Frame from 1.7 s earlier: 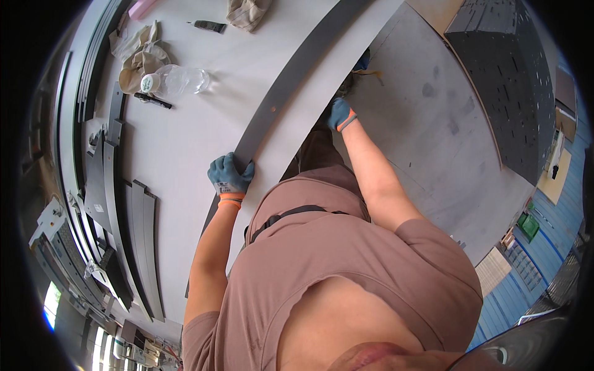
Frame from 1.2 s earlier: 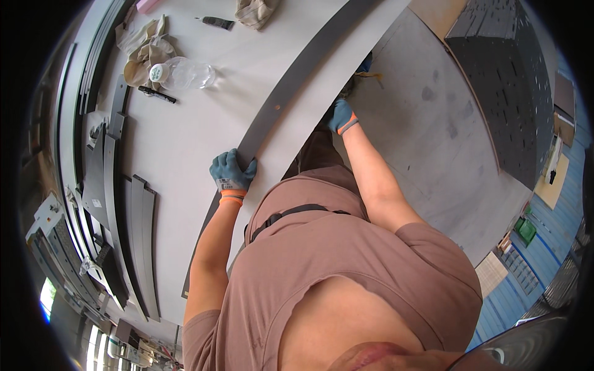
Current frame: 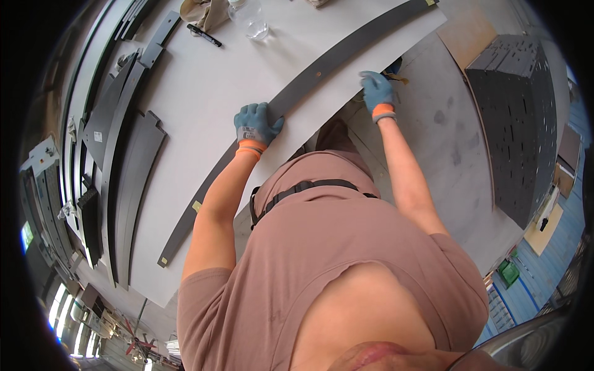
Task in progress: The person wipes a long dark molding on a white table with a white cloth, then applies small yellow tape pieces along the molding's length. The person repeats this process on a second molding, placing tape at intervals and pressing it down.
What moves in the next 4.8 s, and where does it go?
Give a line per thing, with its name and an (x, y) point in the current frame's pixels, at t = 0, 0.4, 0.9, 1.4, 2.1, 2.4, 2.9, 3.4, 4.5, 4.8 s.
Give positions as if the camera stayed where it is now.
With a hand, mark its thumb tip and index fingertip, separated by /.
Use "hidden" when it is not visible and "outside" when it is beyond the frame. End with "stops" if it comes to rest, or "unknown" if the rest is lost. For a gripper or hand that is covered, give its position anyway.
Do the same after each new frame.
small metal scraper blade: hidden hidden hidden hidden (399, 101) (393, 86) (433, 26) hidden hidden hidden
left hand: (279, 119)/(266, 105) (280, 118)/(268, 105) (282, 118)/(269, 108) (282, 118)/(269, 106) (322, 112)/(307, 80) (345, 108)/(337, 77) (378, 43)/(374, 21) stops
right hand: (366, 77)/(362, 74) (310, 91)/(316, 92) (306, 93)/(313, 89) (311, 89)/(318, 87) (400, 95)/(397, 99) (394, 81)/(391, 85) (430, 26)/(429, 28) (433, 15)/(431, 14) stops

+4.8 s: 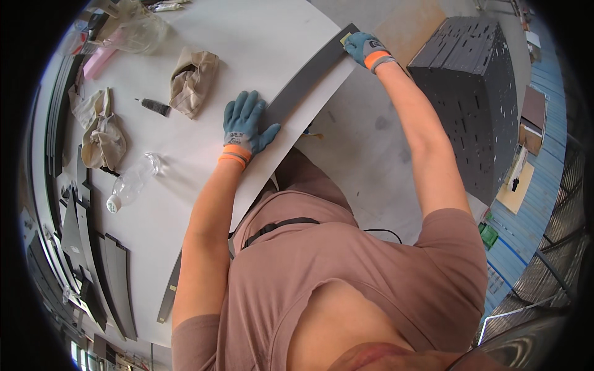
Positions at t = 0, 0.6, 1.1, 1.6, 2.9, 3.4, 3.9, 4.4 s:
long dark molding: (269, 118) (266, 117) (261, 117) (236, 166) (244, 157) stops
left hand: (275, 126)/(262, 102) (269, 127)/(258, 104) (264, 126)/(253, 103) (274, 96)/(257, 84) (280, 74)/(261, 69) stops
right hand: (347, 46)/(349, 45) (342, 45)/(345, 45) (331, 44)/(337, 40) (347, 24)/(344, 32) (338, 47)/(339, 45) (338, 47)/(340, 45) (342, 48)/(341, 44) (341, 44)/(342, 41)

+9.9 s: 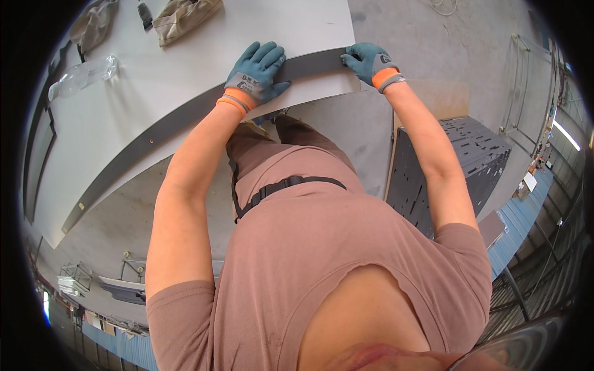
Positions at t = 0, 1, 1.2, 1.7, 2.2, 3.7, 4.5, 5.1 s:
yellow tape piece: (350, 60) (350, 60) (350, 60) (350, 60) (347, 59) hidden (356, 54) (368, 55)
right hand: (344, 58)/(349, 59) (370, 55)/(365, 52) (359, 60)/(357, 59) (349, 62)/(350, 56) (350, 61)/(351, 60) (346, 57)/(353, 56) (355, 53)/(361, 53) (367, 51)/(369, 56)

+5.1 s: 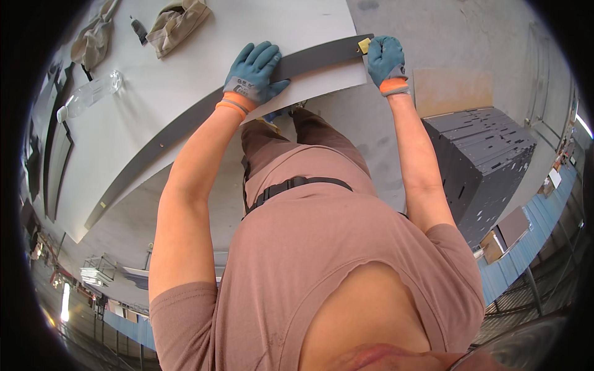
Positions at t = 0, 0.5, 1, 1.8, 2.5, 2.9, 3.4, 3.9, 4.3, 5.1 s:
yellow tape piece: (365, 45) (396, 40) (348, 76) (259, 151) (231, 192) (190, 215) (131, 234) (105, 215) hidden hidden
small metal scraper blade: hidden (395, 51) (351, 88) hidden hidden hidden hidden hidden hidden hidden
left hand: (284, 78)/(279, 53) (282, 78)/(278, 53) (284, 70)/(275, 46) (252, 152)/(266, 144) (226, 199)/(234, 194) (189, 219)/(192, 215) (132, 234)/(129, 236) (108, 215)/(108, 218) (110, 201)/(109, 201) (112, 200)/(111, 200)
right hand: (372, 40)/(374, 45) (406, 38)/(398, 37) (362, 72)/(349, 71) (270, 140)/(263, 143) (230, 179)/(234, 178) (186, 207)/(192, 205) (133, 230)/(133, 224) (106, 173)/(107, 167) (112, 169)/(113, 164) (113, 169)/(114, 165)

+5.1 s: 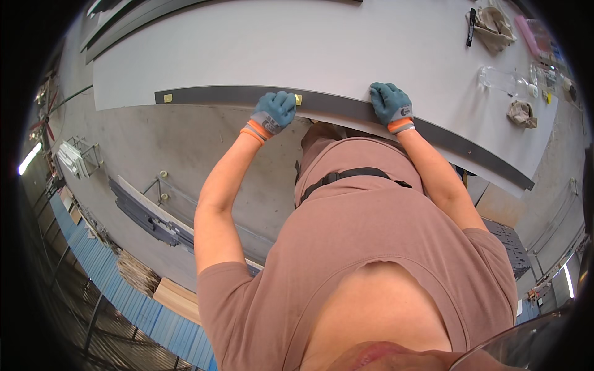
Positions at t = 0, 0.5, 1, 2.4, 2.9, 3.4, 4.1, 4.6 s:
left hand: (289, 106)/(290, 103) (289, 107)/(288, 109) (287, 110)/(292, 103) (233, 65)/(233, 66) stops
right hand: (373, 91)/(374, 88) (372, 91)/(373, 88) (373, 91)/(374, 88) (302, 107)/(308, 103) (302, 107)/(309, 105) (306, 105)/(313, 109) stops

